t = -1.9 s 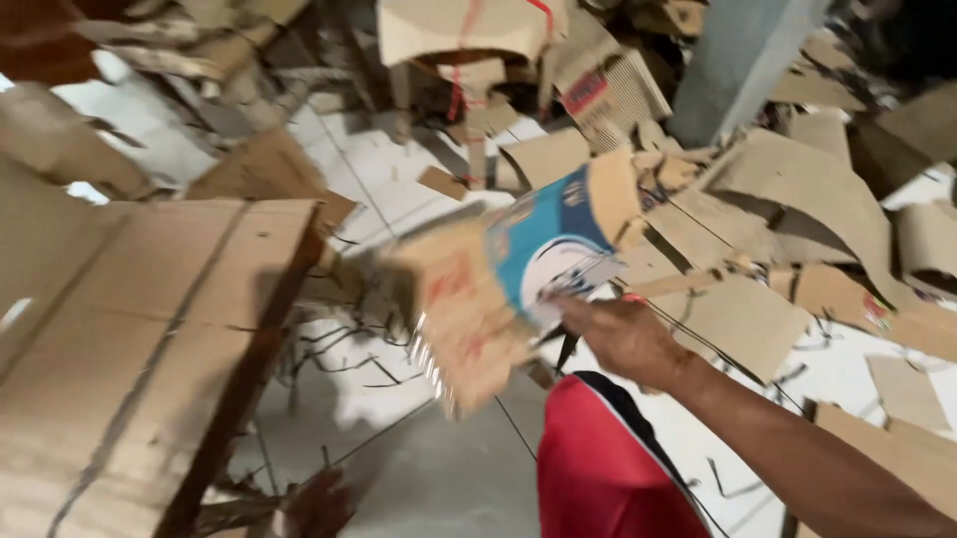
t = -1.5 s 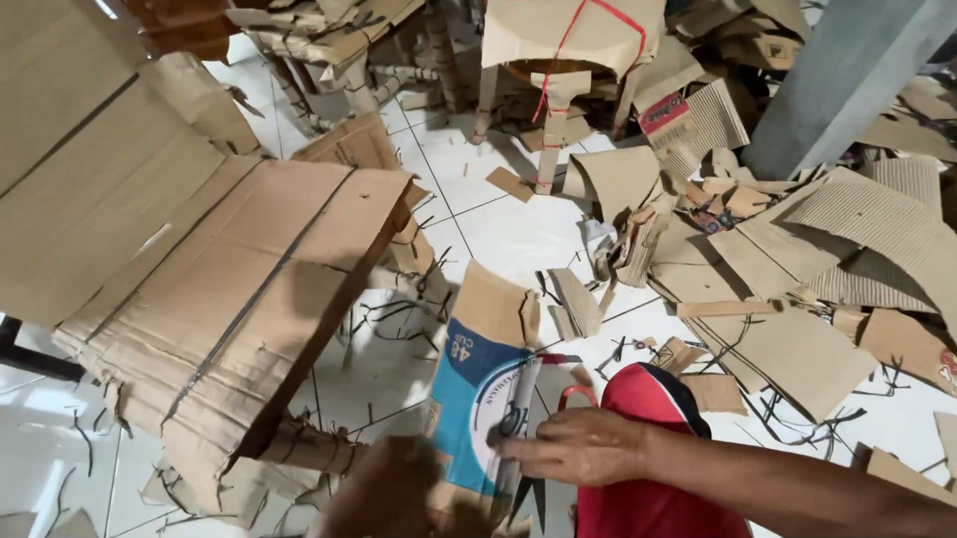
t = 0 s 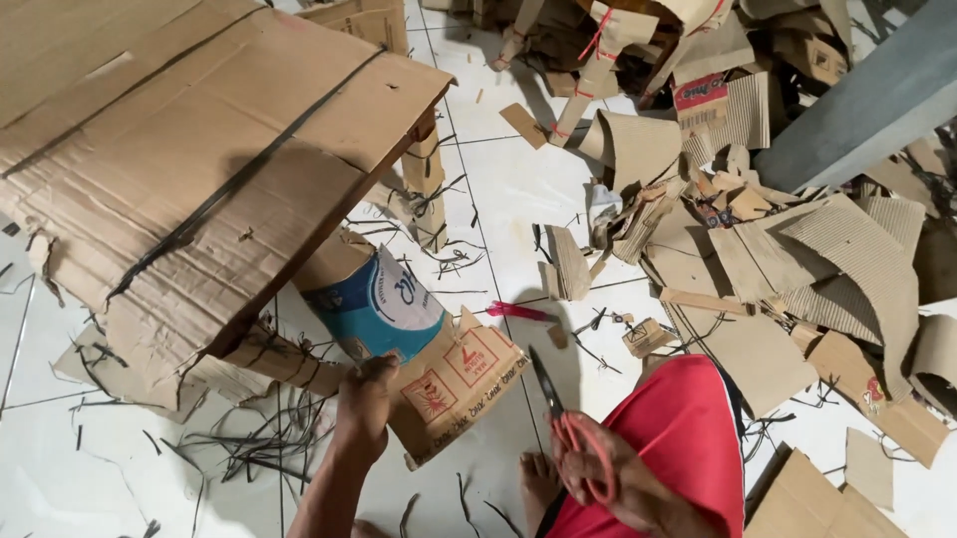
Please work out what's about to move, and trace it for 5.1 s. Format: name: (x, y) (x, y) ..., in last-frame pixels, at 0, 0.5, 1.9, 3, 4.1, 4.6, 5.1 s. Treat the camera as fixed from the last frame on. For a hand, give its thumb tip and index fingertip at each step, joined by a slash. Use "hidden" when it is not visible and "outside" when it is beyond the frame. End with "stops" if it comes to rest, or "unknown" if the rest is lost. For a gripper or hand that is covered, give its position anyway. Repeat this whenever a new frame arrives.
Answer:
cardboard piece with blue and white print: (401, 332) (401, 338) (413, 345) (424, 336) (428, 330) (430, 333) (434, 342)
red-handled scissors: (568, 427) (561, 446) (529, 428) (534, 432) (535, 434) (530, 425) (538, 399)
left hand: (384, 397)/(399, 365) (379, 378)/(389, 366) (396, 380)/(404, 373) (422, 403)/(428, 391) (429, 401)/(437, 388) (432, 408)/(443, 393) (441, 413)/(450, 412)
right hand: (566, 463)/(546, 417) (566, 476)/(544, 447) (513, 447)/(510, 445) (520, 460)/(506, 441) (508, 427)/(509, 441) (507, 420)/(507, 412) (526, 405)/(518, 394)

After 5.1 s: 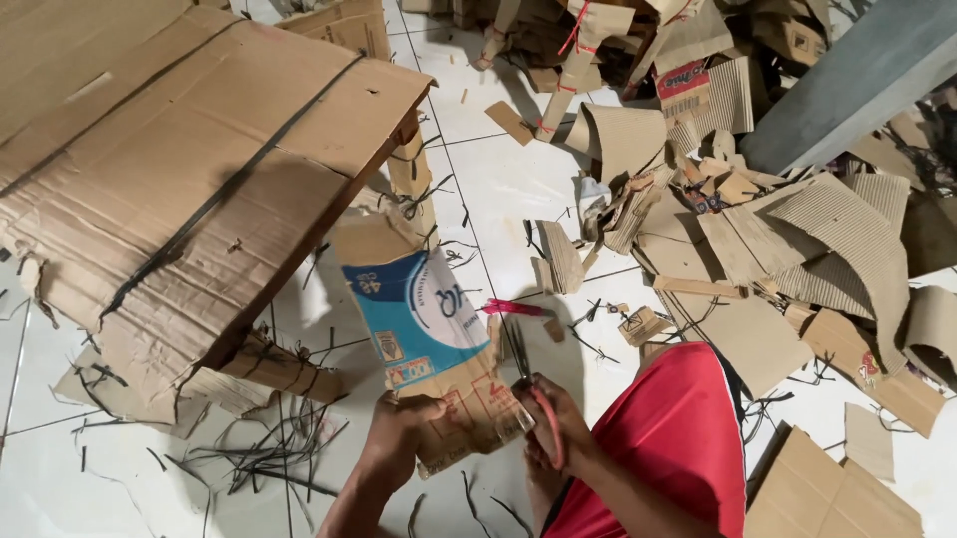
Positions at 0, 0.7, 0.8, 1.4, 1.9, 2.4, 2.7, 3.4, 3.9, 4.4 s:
cardboard piece with blue and white print: (426, 341) (430, 347) (430, 345) (445, 346) (447, 345) (457, 350) (462, 352) (472, 360) (473, 389) (476, 379)
red-handled scissors: (534, 392) (525, 413) (525, 413) (517, 389) (519, 383) (519, 368) (520, 359) (522, 358) (526, 395) (522, 390)
left hand: (437, 411)/(446, 409) (439, 416)/(442, 399) (439, 414)/(445, 399) (453, 421)/(463, 400) (450, 429)/(464, 404) (460, 430)/(469, 408) (466, 430)/(476, 414) (467, 446)/(482, 423) (457, 422)/(465, 405) (457, 417)/(469, 412)
right hand: (521, 399)/(513, 388) (505, 425)/(503, 409) (509, 412)/(504, 413) (519, 389)/(502, 395) (515, 387)/(501, 392) (508, 379)/(504, 369) (510, 369)/(504, 363) (527, 366)/(510, 355) (528, 384)/(514, 389) (519, 390)/(509, 397)

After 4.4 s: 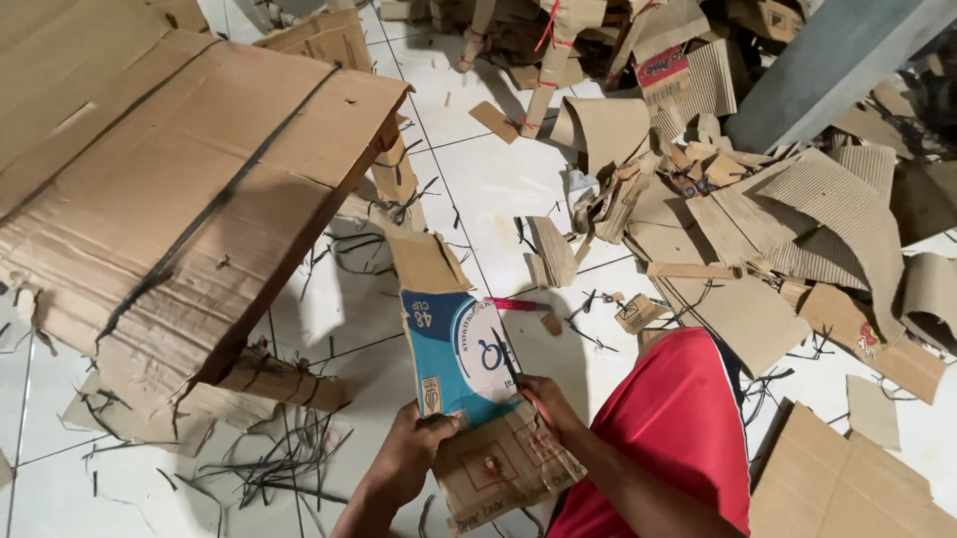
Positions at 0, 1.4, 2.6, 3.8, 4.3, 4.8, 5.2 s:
cardboard piece with blue and white print: (473, 381) (480, 389) (425, 393) (394, 297) (315, 217) (281, 218) (278, 217)
red-handled scissors: (523, 389) (527, 377) (548, 356) (516, 381) hidden hidden hidden
left hand: (457, 421)/(469, 414) (459, 442)/(471, 424) (390, 425)/(403, 409) (312, 478)/(336, 452) (174, 370)/(107, 338) (302, 307)/(200, 266) (283, 291)/(217, 237)
right hand: (520, 388)/(512, 396) (522, 357)/(502, 360) (543, 353)/(550, 357) (472, 254)/(469, 257) (382, 195)/(377, 197) (361, 205)/(358, 213) (363, 194)/(386, 194)

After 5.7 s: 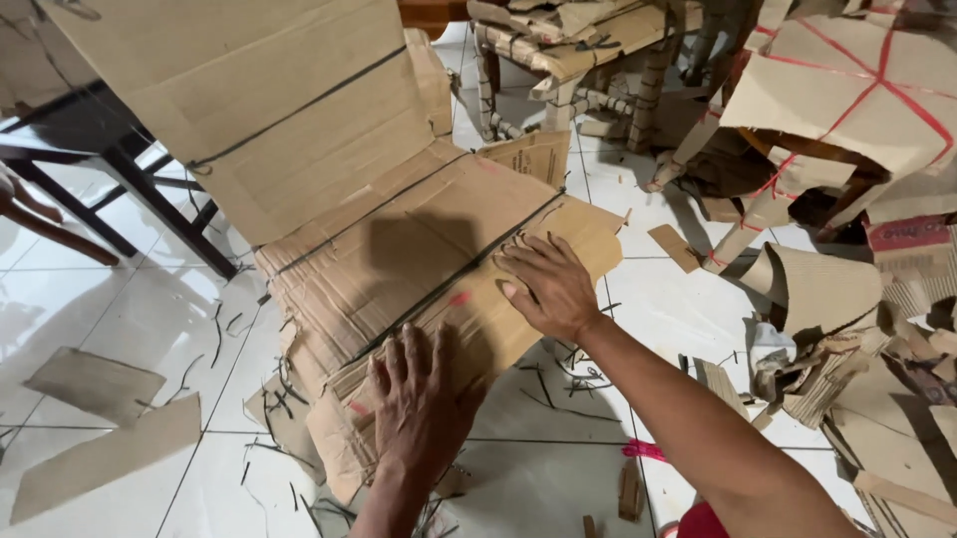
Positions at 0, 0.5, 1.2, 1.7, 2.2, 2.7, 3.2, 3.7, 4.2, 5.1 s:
long black rubber strap: (452, 278) (452, 278) (452, 278) (452, 278) (452, 278) (452, 278) (447, 270) (435, 282) (338, 347) (293, 357)
left hand: (488, 382)/(444, 327) (501, 372)/(464, 306) (498, 351)/(483, 295) (513, 354)/(486, 297) (430, 383)/(417, 366) (372, 364)/(368, 367) (344, 358)/(349, 353) (316, 379)/(328, 379) (250, 414)/(287, 404) (205, 432)/(248, 417)
right hand: (506, 287)/(501, 258) (513, 294)/(504, 256) (560, 246)/(544, 222) (545, 253)/(538, 226) (545, 252)/(535, 228) (456, 346)/(430, 312) (388, 468)/(362, 407) (380, 452)/(354, 397) (378, 463)/(346, 407) (377, 479)/(358, 401)

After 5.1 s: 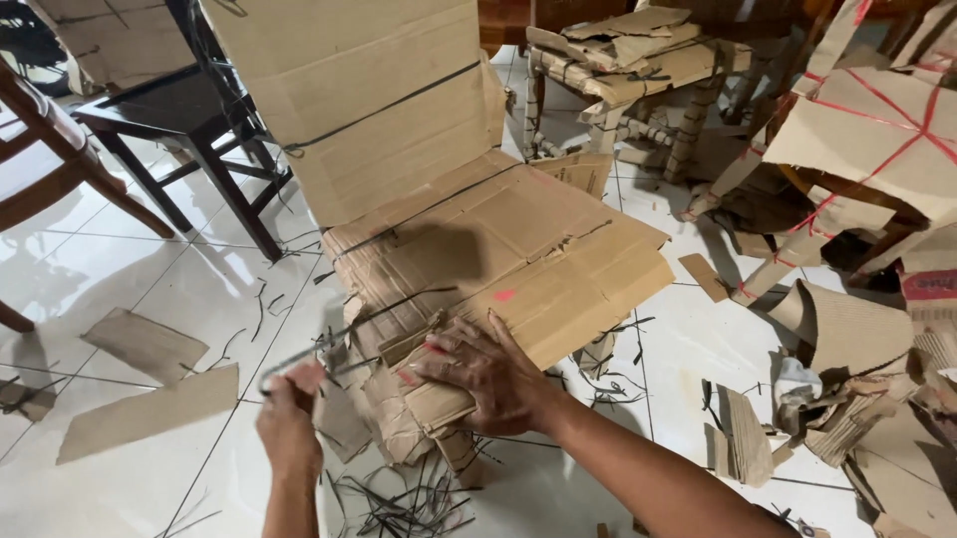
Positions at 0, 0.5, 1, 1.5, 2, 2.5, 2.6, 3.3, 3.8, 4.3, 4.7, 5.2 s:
cardboard piece with blue and white print: (532, 311) (537, 312) (542, 312) (594, 296) (622, 294) (603, 432) (604, 419) (617, 436) (586, 404) (572, 403) (564, 384) (577, 357)
left hand: (273, 379)/(308, 373) (274, 395)/(304, 391) (443, 359)/(417, 317) (527, 372)/(484, 321) (466, 397)/(467, 349) (471, 381)/(463, 343) (465, 382)/(458, 345) (464, 379)/(458, 345) (467, 380)/(459, 349) (469, 381)/(460, 349) (470, 394)/(460, 354) (470, 406)/(474, 360)
right hand: (435, 437)/(418, 368) (440, 436)/(419, 366) (454, 396)/(441, 357) (514, 407)/(494, 331) (597, 346)/(589, 309) (561, 501)/(567, 496) (564, 532)/(558, 512) outside/(594, 537) (582, 447)/(559, 446) (557, 447)/(539, 437) (589, 410)/(551, 385) (547, 395)/(535, 356)

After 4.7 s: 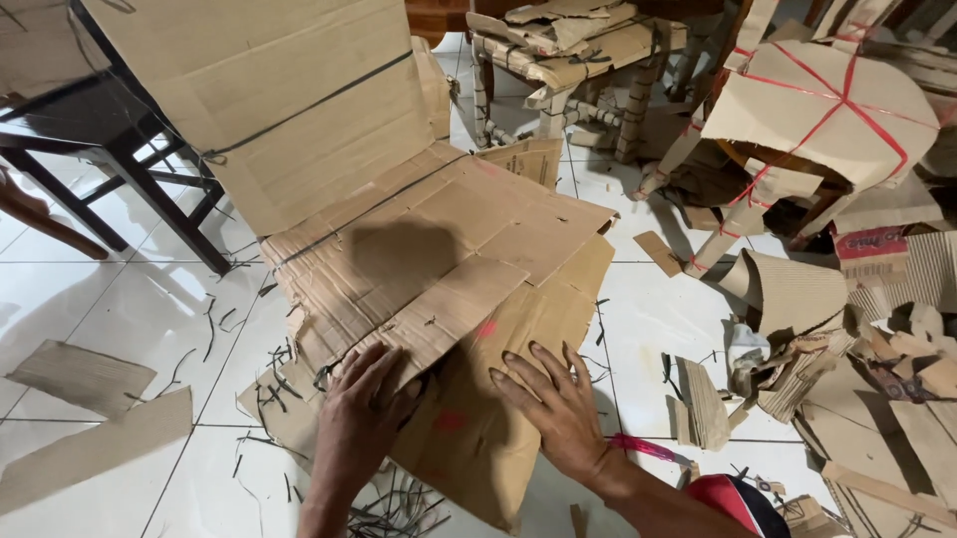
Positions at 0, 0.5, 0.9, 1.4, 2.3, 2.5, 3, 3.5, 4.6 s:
cardboard piece with blue and white print: (505, 374) (517, 344) (515, 349) (515, 402) stops
cardboard-wrapped chair with black straps: (401, 233) (401, 233) (401, 233) (401, 233) (401, 230) (408, 243) (412, 270) (429, 253) (418, 252)
left hand: (416, 394)/(403, 355) (419, 406)/(419, 359) (458, 415)/(432, 358) (446, 409)/(429, 350) (355, 378)/(340, 394) (351, 370)/(333, 405) (338, 394)/(353, 430) (238, 413)/(296, 447) (310, 392)/(311, 376)
right hand: (538, 395)/(498, 375) (496, 385)/(480, 348) (512, 381)/(494, 336) (547, 284)/(554, 249) (546, 216)/(575, 231) (551, 228)/(580, 230) (575, 255)/(596, 267) (583, 241)/(615, 245) (605, 229)/(608, 223)

